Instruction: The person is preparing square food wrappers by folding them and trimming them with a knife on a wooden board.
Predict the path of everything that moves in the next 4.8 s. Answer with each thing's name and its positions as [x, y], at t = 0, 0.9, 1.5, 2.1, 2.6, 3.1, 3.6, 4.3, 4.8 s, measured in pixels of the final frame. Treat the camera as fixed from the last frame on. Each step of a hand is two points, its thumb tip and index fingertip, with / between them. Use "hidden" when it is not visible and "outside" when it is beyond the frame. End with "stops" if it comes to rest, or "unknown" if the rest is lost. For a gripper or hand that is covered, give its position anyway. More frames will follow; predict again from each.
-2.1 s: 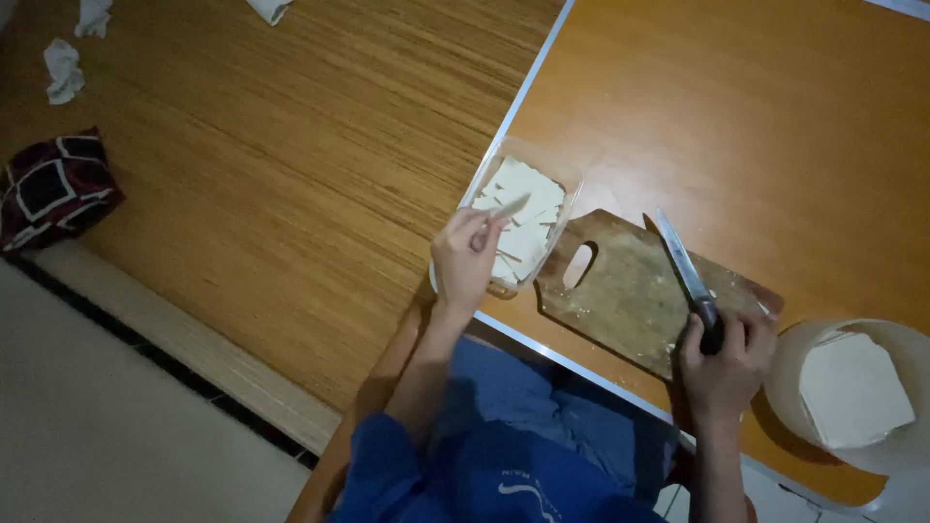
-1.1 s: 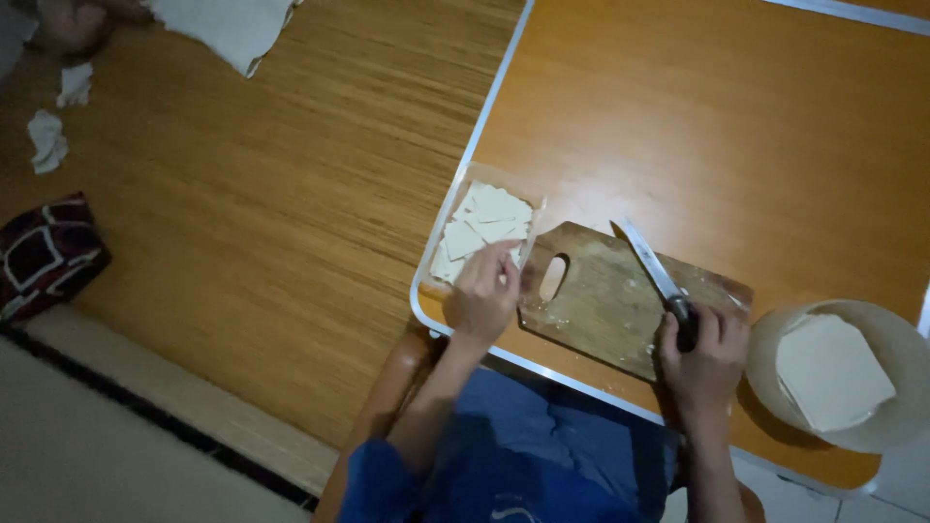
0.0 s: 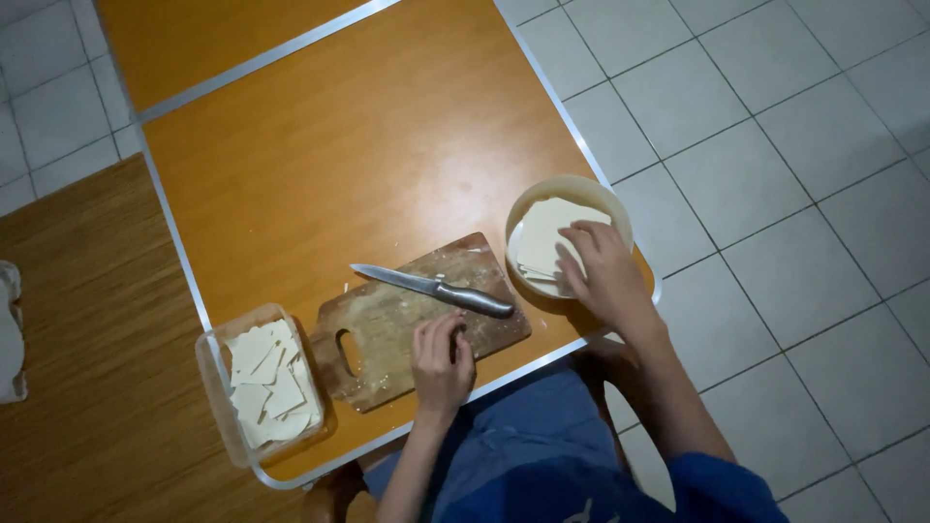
square white food wrapper: [559, 237] [583, 226] [598, 224] [481, 295] [418, 332] [417, 308] [389, 327] [375, 335] [395, 350]
left hand: [458, 333]/[464, 320] [482, 310]/[488, 299] [479, 312]/[482, 302] [440, 307]/[463, 281] [413, 311]/[409, 300] [440, 320]/[433, 293] [424, 306]/[414, 285] [414, 305]/[406, 300] [421, 315]/[407, 307]
right hand: [565, 257]/[563, 230] [585, 234]/[612, 189] [641, 206]/[643, 202] [530, 268]/[529, 254] [472, 296]/[468, 283] [487, 273]/[488, 261] [473, 315]/[436, 314] [455, 340]/[434, 297] [462, 316]/[455, 300]

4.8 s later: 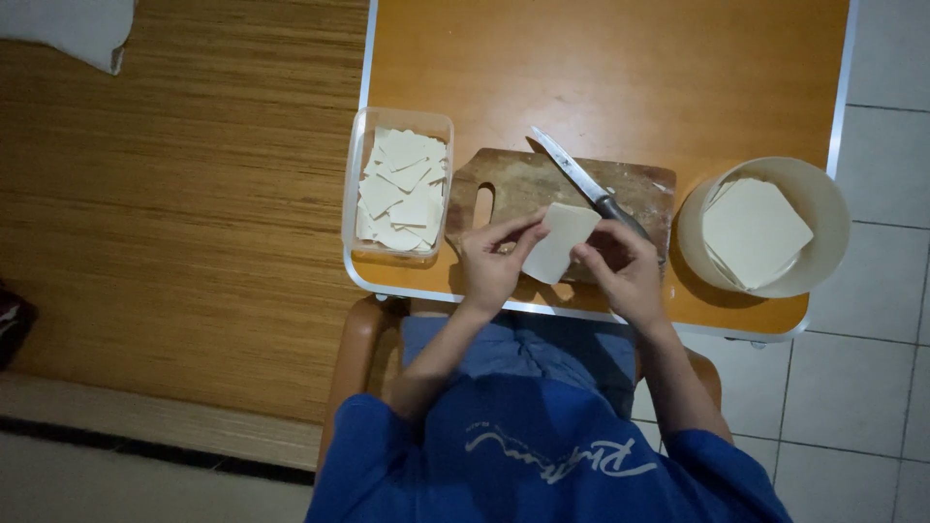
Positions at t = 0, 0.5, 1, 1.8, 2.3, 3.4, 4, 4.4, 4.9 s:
square white food wrapper: [558, 241] [563, 240] [564, 232] [569, 234] [568, 231] [575, 247] [580, 250] [577, 239] [572, 237]
left hand: [548, 225]/[542, 211] [558, 237]/[549, 210] [554, 236]/[541, 211] [557, 239]/[546, 217] [555, 236]/[542, 208] [565, 248]/[565, 225] [569, 264]/[567, 231] [560, 253]/[545, 211] [553, 253]/[532, 212]
right hand: [576, 247]/[576, 228] [578, 244]/[578, 231] [545, 264]/[553, 240] [548, 256]/[556, 246] [554, 255]/[561, 240] [583, 227]/[589, 212] [586, 226]/[591, 216] [577, 242]/[605, 199] [569, 254]/[587, 221]

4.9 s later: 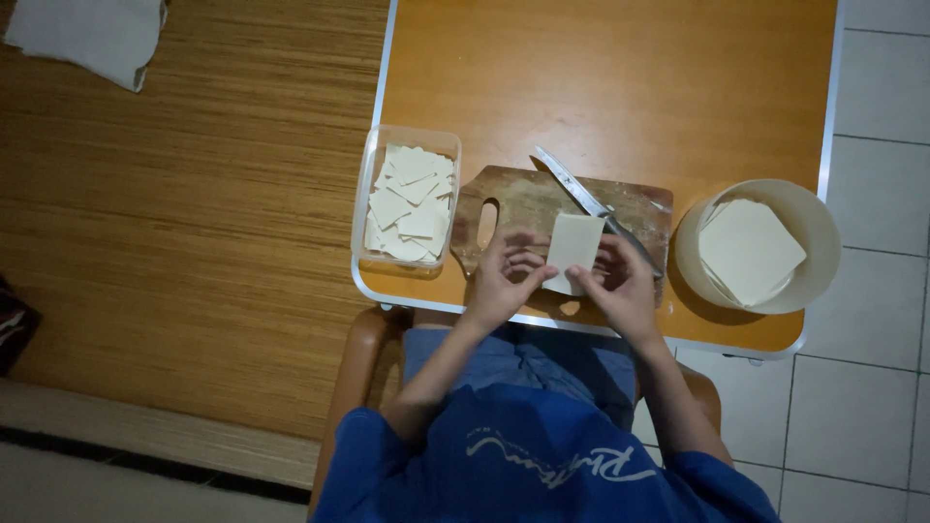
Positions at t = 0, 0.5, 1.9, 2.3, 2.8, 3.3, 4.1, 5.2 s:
kitchen knife: [597, 209] [597, 209] [593, 208] [621, 237] [600, 244] [595, 236] [596, 240] [597, 245]
square white food wrapper: [573, 254] [568, 256] [529, 204] [503, 172] [505, 175] [552, 212] [547, 219] [559, 231]
left hand: [555, 270]/[534, 229] [553, 271]/[556, 248] [522, 217]/[510, 190] [496, 191]/[476, 162] [499, 194]/[483, 170] [556, 230]/[541, 214] [548, 238]/[537, 223] [524, 243]/[549, 243]
right hand: [569, 271]/[587, 239] [576, 270]/[594, 240] [614, 250]/[622, 223] [637, 272]/[656, 253] [635, 277]/[644, 261] [611, 257]/[620, 244] [620, 256]/[631, 246] [622, 253]/[625, 243]

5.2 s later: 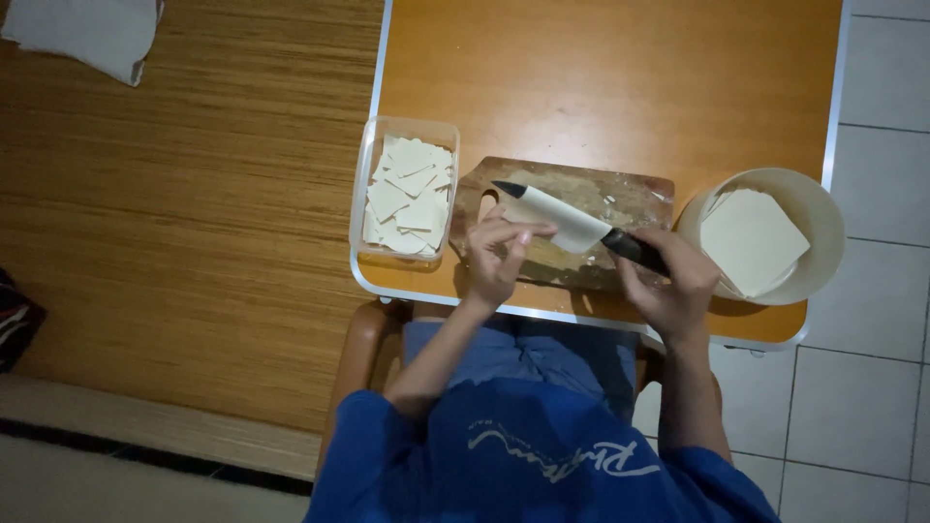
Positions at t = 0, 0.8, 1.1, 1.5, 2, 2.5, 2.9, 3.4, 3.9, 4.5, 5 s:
kitchen knife: [599, 234] [599, 236] [606, 235] [600, 237] [600, 238] [603, 235] [609, 235] [606, 231] [605, 233] [616, 235] [620, 237]
square white food wrapper: [561, 221] [540, 220] [526, 211] [549, 222] [548, 223] [545, 217] [565, 225] [554, 218] [546, 216] [535, 213] [533, 212]
left hand: [525, 233]/[550, 233] [504, 233]/[530, 231] [496, 230]/[523, 225] [514, 237]/[540, 234] [518, 240]/[540, 237] [516, 231]/[538, 230] [537, 238]/[556, 233] [524, 232]/[541, 230] [516, 231]/[535, 228] [507, 232]/[528, 227] [508, 231]/[527, 225]
right hand: [624, 242]/[627, 232] [632, 247]/[632, 238] [640, 250]/[648, 241] [632, 251]/[637, 240] [635, 254]/[641, 240] [641, 249]/[648, 239] [638, 249]/[648, 235] [644, 247]/[649, 233] [641, 252]/[653, 235] [648, 254]/[659, 237] [651, 252]/[663, 238]

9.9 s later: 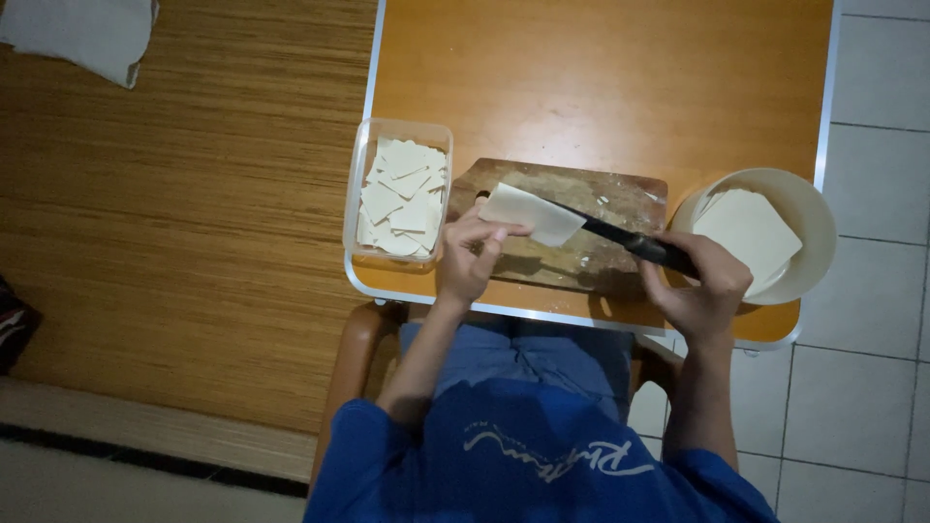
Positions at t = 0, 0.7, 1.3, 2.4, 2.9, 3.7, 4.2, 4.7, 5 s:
kitchen knife: [610, 232] [602, 228] [629, 218] [585, 215] stops
square white food wrapper: [535, 216] [553, 228] [530, 228] [535, 225] [555, 229] [577, 243] [564, 251] [575, 244] [578, 248]
rectangular wrapper half: hidden hidden hidden hidden [542, 264] [533, 212] stops
left hand: [501, 230]/[527, 229] [524, 238]/[546, 242] [504, 232]/[524, 238] [530, 243]/[517, 191] [543, 254]/[535, 223] [529, 234]/[551, 256] [549, 252]/[551, 216] [551, 248]/[560, 223] [564, 258]/[561, 229]
right hand: [643, 250]/[653, 234] [638, 245]/[644, 231] [649, 242]/[668, 228] [593, 244]/[615, 225] [570, 249]/[578, 233] [598, 241]/[596, 242] [568, 278]/[571, 274] [589, 246]/[593, 242] [582, 245]/[591, 240]

